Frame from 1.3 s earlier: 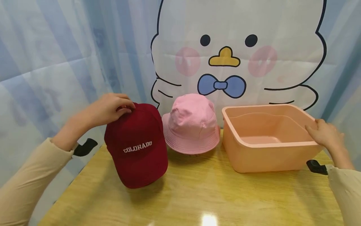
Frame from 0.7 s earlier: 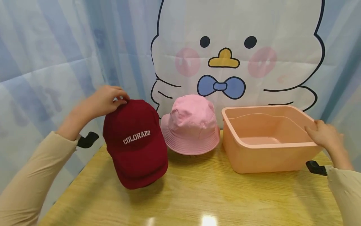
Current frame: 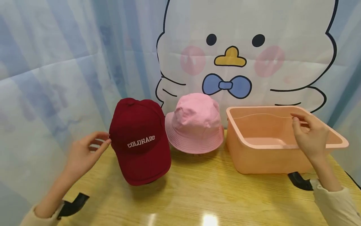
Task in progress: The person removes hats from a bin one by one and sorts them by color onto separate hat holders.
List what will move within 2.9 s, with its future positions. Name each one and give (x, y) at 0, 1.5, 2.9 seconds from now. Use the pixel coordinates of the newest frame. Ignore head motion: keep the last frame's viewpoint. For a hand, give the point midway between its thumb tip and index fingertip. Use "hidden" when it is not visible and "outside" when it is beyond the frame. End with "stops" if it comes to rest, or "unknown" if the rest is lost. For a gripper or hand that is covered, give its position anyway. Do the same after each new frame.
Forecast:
left hand: (114, 138) (125, 164) (129, 173)
right hand: (292, 117) (168, 148) (169, 156)

